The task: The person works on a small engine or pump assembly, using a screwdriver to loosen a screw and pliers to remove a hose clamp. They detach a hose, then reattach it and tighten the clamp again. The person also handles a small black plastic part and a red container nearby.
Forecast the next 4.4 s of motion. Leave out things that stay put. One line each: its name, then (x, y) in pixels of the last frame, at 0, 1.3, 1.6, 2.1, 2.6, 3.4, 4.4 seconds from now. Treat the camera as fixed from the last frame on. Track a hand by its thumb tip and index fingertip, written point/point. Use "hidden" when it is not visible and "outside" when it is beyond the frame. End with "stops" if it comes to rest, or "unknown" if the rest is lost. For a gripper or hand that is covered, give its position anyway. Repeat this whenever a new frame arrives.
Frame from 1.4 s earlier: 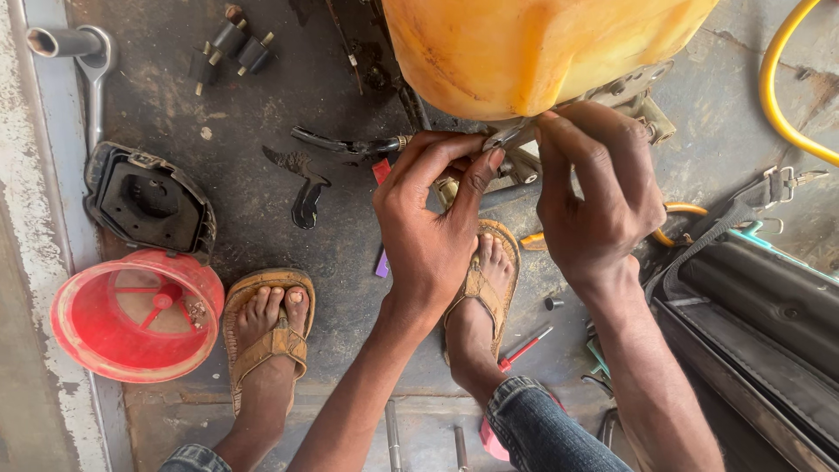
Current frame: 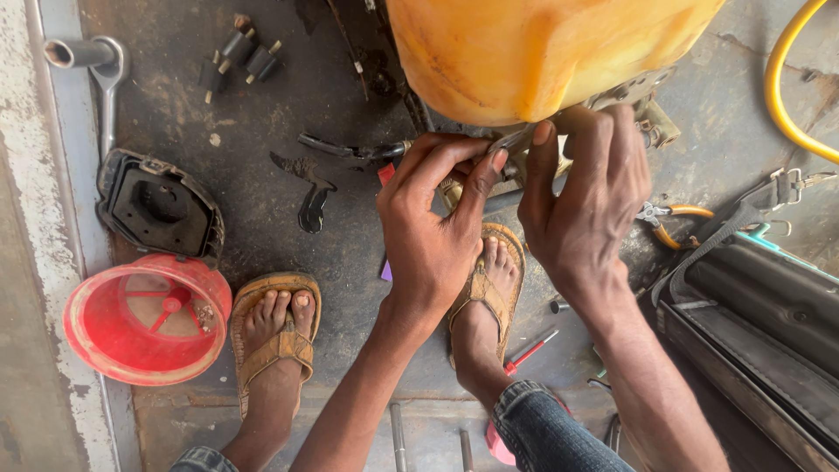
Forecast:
engine and pump assembly with yellow tank: (531, 79) hidden (539, 19) (571, 1) (525, 43) (504, 40) (522, 64)
orange T-handle driver: (540, 234) (540, 234) (540, 234) (540, 234) (540, 234) (611, 258) (578, 224)
left hand: (499, 159)/(491, 147) (505, 194)/(494, 177) (506, 197)/(495, 178) (484, 189)/(478, 179) (402, 172)/(402, 166) (500, 154)/(487, 121) (504, 146)/(501, 129)

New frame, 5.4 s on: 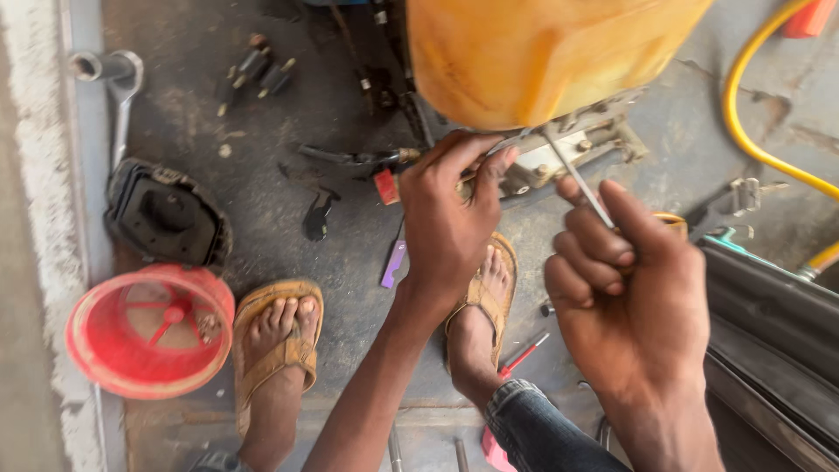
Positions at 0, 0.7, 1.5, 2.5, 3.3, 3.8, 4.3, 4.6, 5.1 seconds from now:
engine and pump assembly with yellow tank: (531, 81) (535, 84) (539, 74) (516, 77) (502, 63) (492, 74) (501, 81) stops
orange T-handle driver: (610, 223) (590, 227) (591, 207) (573, 217) (596, 235) (592, 216) (597, 205) (622, 210) (628, 214)
left hand: (507, 150)/(504, 139) (507, 155)/(506, 143) (511, 146)/(507, 137) (484, 135)/(485, 118) (466, 133)/(460, 123) (465, 144)/(457, 136) (467, 148)/(459, 138) (469, 146)/(462, 136) (465, 148)/(456, 140)
right hand: (621, 195)/(578, 193) (591, 211)/(588, 190) (613, 223)/(623, 206) (535, 194)/(537, 221) (570, 208)/(567, 212) (578, 209)/(582, 196) (577, 260)/(613, 194) (589, 206)/(597, 221) (604, 211)/(575, 225)

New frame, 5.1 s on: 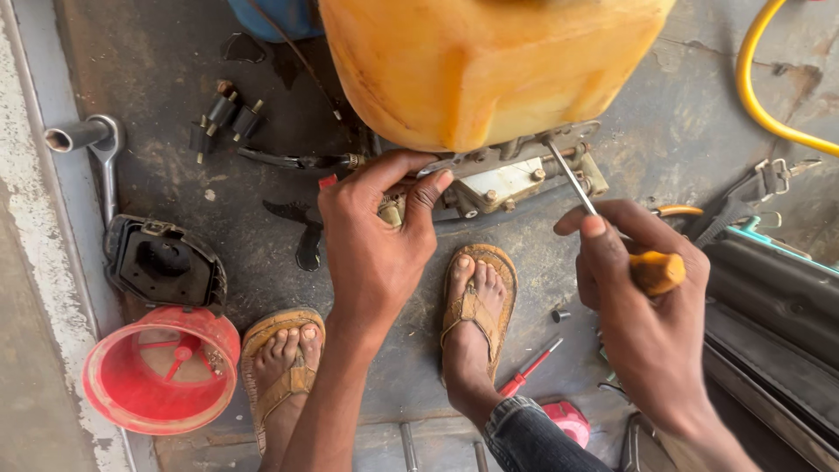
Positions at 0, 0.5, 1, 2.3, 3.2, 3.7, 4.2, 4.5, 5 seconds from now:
engine and pump assembly with yellow tank: (475, 100) (482, 100) (483, 99) (478, 108) (437, 89) (439, 89) (444, 79) (444, 80) (476, 57)
orange T-handle driver: (616, 236) (596, 239) (597, 219) (609, 247) (554, 249) (559, 244) (660, 201) (638, 153) (619, 159)
left hand: (443, 171)/(434, 163) (447, 170)/(440, 163) (447, 170)/(441, 160) (447, 182)/(442, 170) (397, 182)/(398, 168) (403, 176)/(406, 163) (408, 175)/(407, 166) (409, 179)/(397, 172) (355, 55)/outside
right hand: (597, 226)/(568, 240) (591, 226)/(595, 220) (598, 268)/(619, 198) (565, 317)/(596, 323) (505, 293)/(551, 312) (506, 274)/(561, 303) (582, 250)/(611, 273) (587, 172)/(590, 168) (618, 63)/outside

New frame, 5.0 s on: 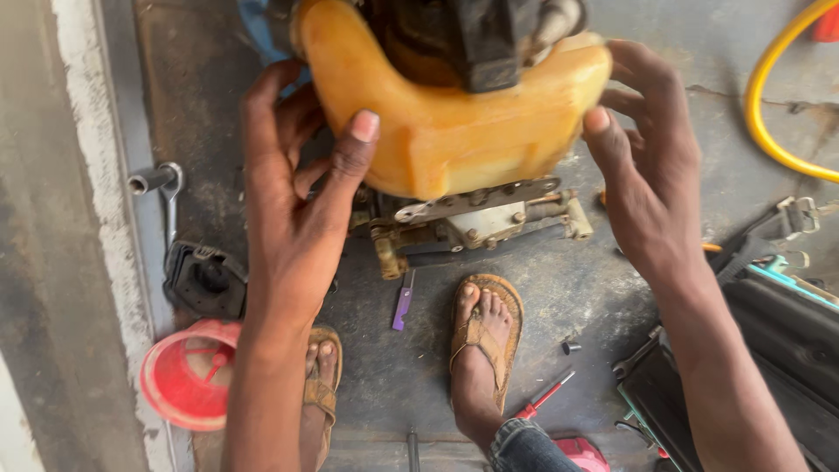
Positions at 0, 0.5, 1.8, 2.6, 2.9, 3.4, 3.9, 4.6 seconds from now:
engine and pump assembly with yellow tank: (446, 131) (444, 158) stops
black rubber mount with threaded studs: (261, 159) (261, 159) (489, 304) (483, 267) (479, 260) (476, 253) (492, 250) (485, 252)
left hand: (350, 133)/(304, 68) (134, 207)/(140, 197) (479, 318)/(484, 286) (464, 286)/(466, 263) (463, 284)/(466, 266) (458, 273)/(463, 261) (485, 248)/(505, 270) (473, 248)/(498, 256)
right hand: (588, 123)/(616, 51) (583, 270)/(587, 245) (491, 320)/(503, 289) (484, 281)/(499, 263) (481, 269)/(491, 255) (478, 258)/(494, 251) (510, 245)/(517, 249) (509, 260)/(509, 273)

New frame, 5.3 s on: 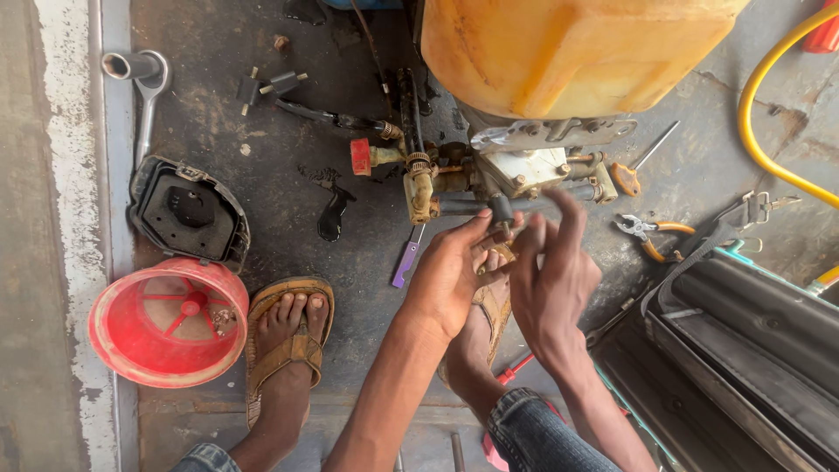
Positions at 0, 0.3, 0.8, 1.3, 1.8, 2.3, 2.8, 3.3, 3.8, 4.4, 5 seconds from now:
left hand: (484, 216)/(505, 219) (489, 209)/(508, 220) (496, 210)/(511, 220) (490, 210)/(512, 214) (478, 204)/(505, 222) (487, 204)/(502, 214) (490, 209)/(506, 217) (473, 199)/(501, 221) (500, 206)/(510, 220) (487, 213)/(495, 219) (466, 214)/(466, 243)
right hand: (527, 226)/(549, 194) (493, 237)/(517, 213) (501, 237)/(527, 214) (516, 224)/(524, 237) (512, 210)/(491, 241) (494, 219)/(507, 230) (510, 224)/(510, 243) (503, 207)/(494, 235) (490, 227)/(512, 227) (483, 229)/(519, 218) (493, 192)/(494, 225)

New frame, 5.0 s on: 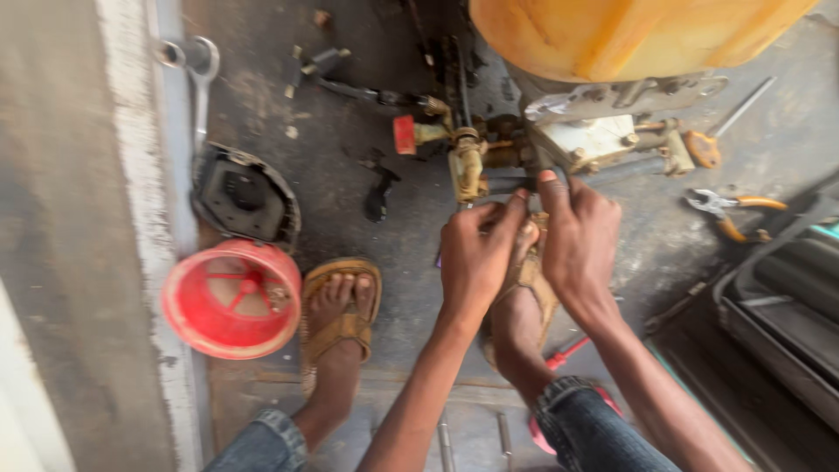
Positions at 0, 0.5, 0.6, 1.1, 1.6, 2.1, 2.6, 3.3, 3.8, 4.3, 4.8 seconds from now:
orange-handled pliers: (730, 208) (730, 208) (730, 208) (730, 208) (730, 208) (730, 204) (614, 248) (608, 232) (607, 234) (621, 235) (627, 239)
black rubber mount with threaded studs: (551, 178) (559, 181) (563, 177) (563, 177) (543, 182) (543, 179) (548, 175) (567, 175) (571, 178) (577, 181) (578, 182)
left hand: (518, 190)/(516, 222) (501, 177)/(469, 167) (499, 178)/(472, 169) (510, 183)/(477, 177) (560, 189)/(565, 160) (559, 185)/(574, 151) (559, 225)/(559, 214) (591, 224)/(607, 222) (597, 201)/(609, 211) (602, 207)/(615, 200) (604, 201)/(617, 197)
right hand: (547, 166)/(548, 202) (580, 195)/(571, 233) (611, 225)/(601, 249) (542, 341)/(553, 340) (579, 316)/(600, 303) (744, 205)/(783, 143) (622, 285)/(608, 235) (618, 260)/(598, 224) (617, 259)/(599, 218) (658, 287)/(632, 228) (655, 286)/(624, 252)

